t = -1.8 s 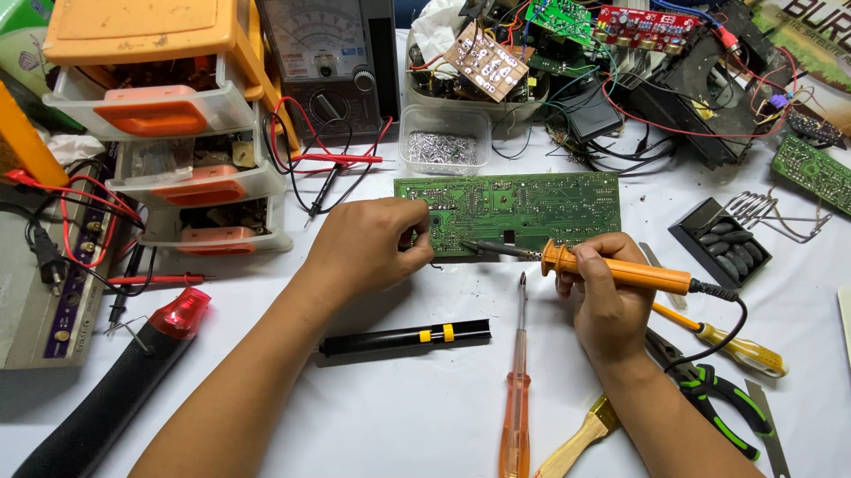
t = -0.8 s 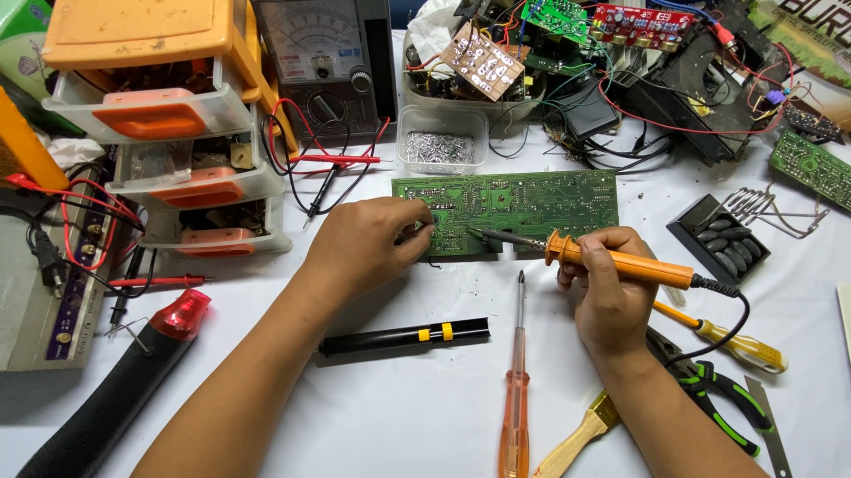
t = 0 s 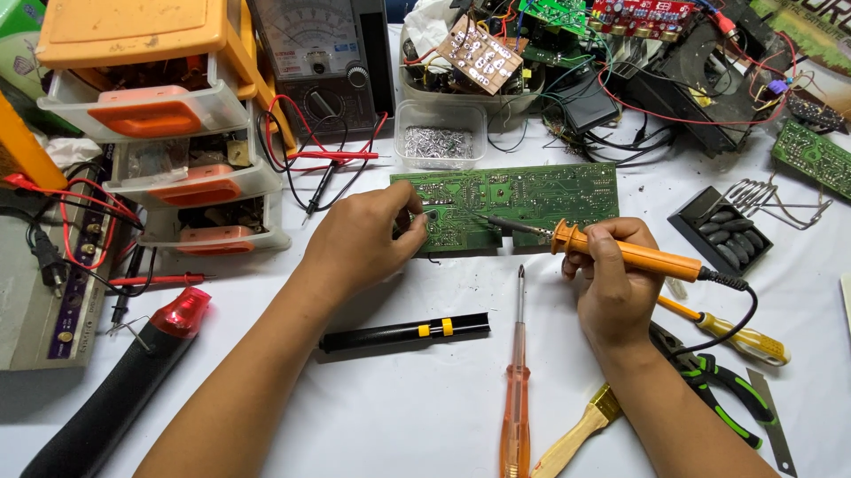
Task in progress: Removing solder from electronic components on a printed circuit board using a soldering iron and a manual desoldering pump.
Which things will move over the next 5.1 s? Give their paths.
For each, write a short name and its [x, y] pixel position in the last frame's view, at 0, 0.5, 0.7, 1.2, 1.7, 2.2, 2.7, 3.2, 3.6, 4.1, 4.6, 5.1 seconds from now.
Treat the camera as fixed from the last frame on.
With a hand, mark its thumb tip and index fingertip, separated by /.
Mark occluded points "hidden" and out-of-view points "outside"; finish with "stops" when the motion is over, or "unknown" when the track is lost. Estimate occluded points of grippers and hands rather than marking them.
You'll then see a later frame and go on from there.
orange soldering iron: [590, 244] [586, 243] [585, 244] [580, 248] [578, 249] [575, 252] [570, 257] [570, 257] [571, 257] [571, 257] [572, 257] [578, 255]
left hand: [419, 218]/[415, 213] [426, 218]/[416, 222] [429, 222]/[423, 222] [427, 227]/[425, 228] stops
right hand: [598, 229]/[587, 235] [596, 228]/[584, 234] [593, 230]/[580, 235] [585, 232]/[575, 235] [581, 236]/[573, 240] [579, 238]/[570, 245] [578, 243]/[569, 249] [577, 243]/[570, 249] [577, 245]/[570, 249] [578, 243]/[569, 249] [578, 244]/[570, 248] [590, 242]/[577, 246]

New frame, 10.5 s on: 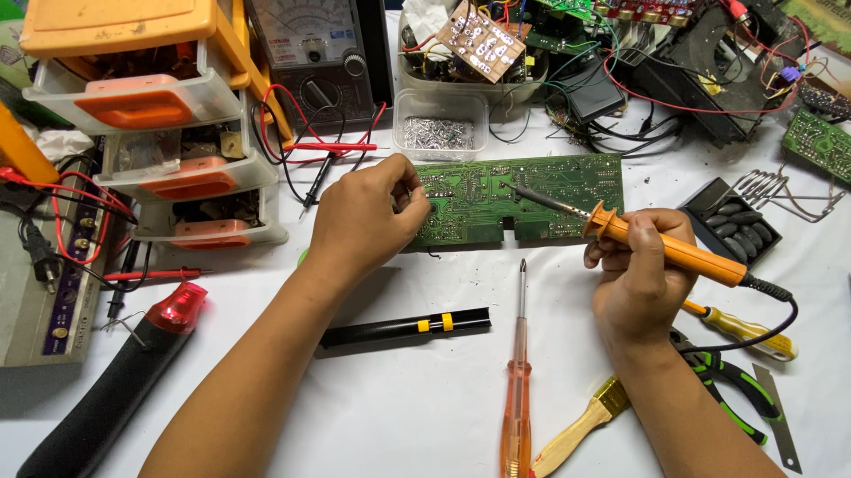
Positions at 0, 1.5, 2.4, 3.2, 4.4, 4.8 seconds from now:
left hand: [414, 196]/[414, 195] [411, 187]/[413, 184] [405, 189]/[413, 180] [407, 183]/[412, 179] [408, 189]/[406, 190] [408, 188]/[406, 189]
right hand: [645, 218]/[628, 221] [638, 215]/[624, 219] [635, 218]/[623, 220] [636, 217]/[622, 221] [632, 220]/[623, 225] [627, 221]/[622, 223]

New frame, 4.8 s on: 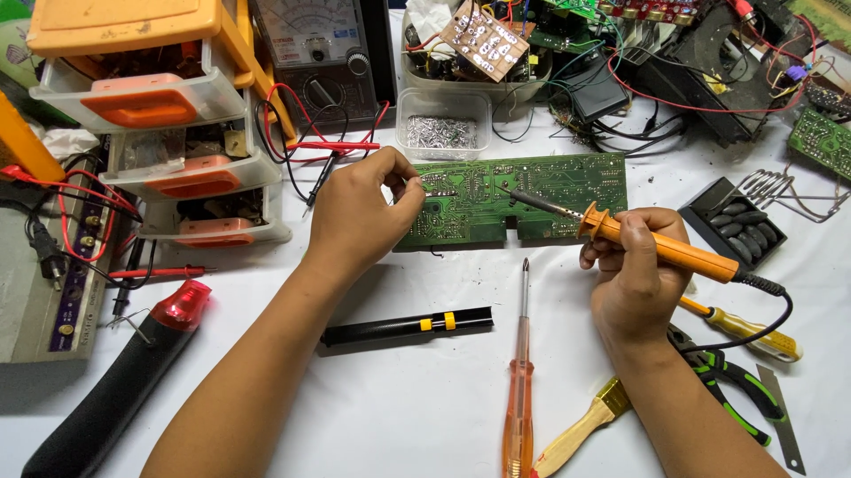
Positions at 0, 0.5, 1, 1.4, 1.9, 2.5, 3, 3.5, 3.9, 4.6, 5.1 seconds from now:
orange soldering iron: [620, 232] [609, 235] [598, 242] [592, 243] [589, 244] [588, 245] [583, 248] [578, 251] [568, 253] [564, 258] [554, 273]
left hand: [411, 187]/[409, 188] [421, 196]/[424, 191] [411, 189]/[416, 185] [415, 193]/[419, 191] [416, 228]/[417, 226] [427, 217]/[418, 221] [421, 223]/[417, 223] [413, 226]/[410, 228] stops
right hand: [630, 221]/[626, 222] [622, 222]/[611, 225] [607, 227]/[600, 231] [601, 232]/[594, 234] [599, 232]/[592, 236] [598, 232]/[588, 236] [593, 234]/[581, 236] [586, 236]/[577, 238] [576, 239]/[565, 239] [572, 247]/[564, 246] [556, 266]/[556, 262]

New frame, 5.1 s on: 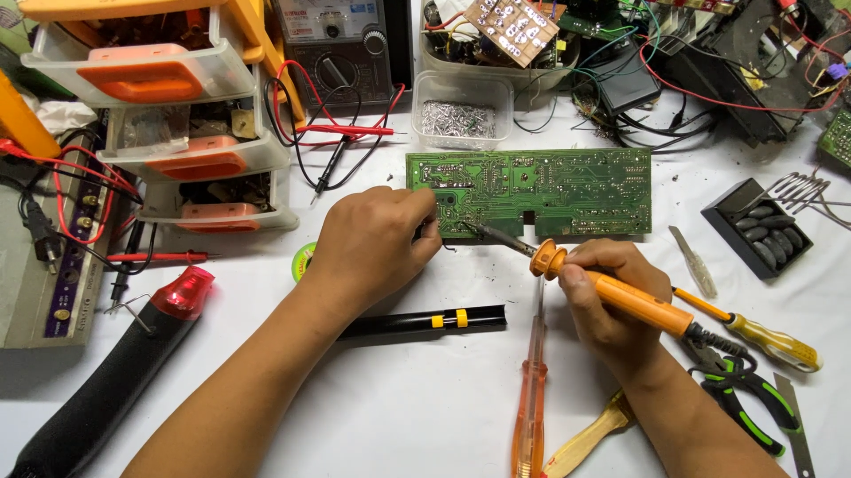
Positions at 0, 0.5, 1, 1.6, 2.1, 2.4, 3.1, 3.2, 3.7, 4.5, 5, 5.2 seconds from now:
orange soldering iron: [574, 274] [560, 294] [560, 295] [559, 295] [564, 283] [572, 281] [582, 273] stops
left hand: [424, 222]/[422, 223] [426, 221]/[423, 224] [424, 219]/[423, 224] [424, 209]/[421, 212] [417, 203]/[419, 205] [417, 208]/[420, 208] [428, 220]/[424, 221] [430, 221]/[426, 219] stops
right hand: [577, 266]/[577, 262] [539, 288]/[546, 284] [544, 285]/[548, 280] [540, 287]/[547, 283] [555, 276]/[561, 275] [566, 273]/[569, 274] [585, 263]/[584, 261] [583, 263]/[584, 261] [579, 264]/[580, 260] stops

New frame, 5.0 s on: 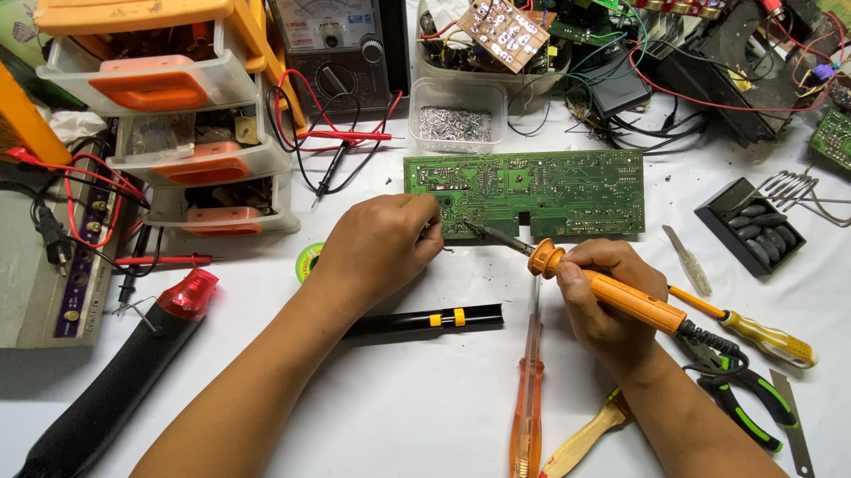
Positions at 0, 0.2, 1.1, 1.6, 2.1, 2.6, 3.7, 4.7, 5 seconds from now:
left hand: [432, 223]/[427, 223] [432, 223]/[428, 221] [434, 222]/[430, 224] [429, 216]/[429, 216] [428, 215]/[429, 210] [424, 216]/[427, 211] [438, 219]/[433, 223] [439, 219]/[432, 224] [423, 203]/[420, 204]
right hand: [570, 264]/[571, 261] [569, 264]/[570, 260] [569, 264]/[570, 260] [572, 265]/[571, 260] [572, 266]/[573, 262] [582, 263]/[580, 260] [589, 259]/[583, 257] [577, 262]/[577, 261] [581, 263]/[581, 260]

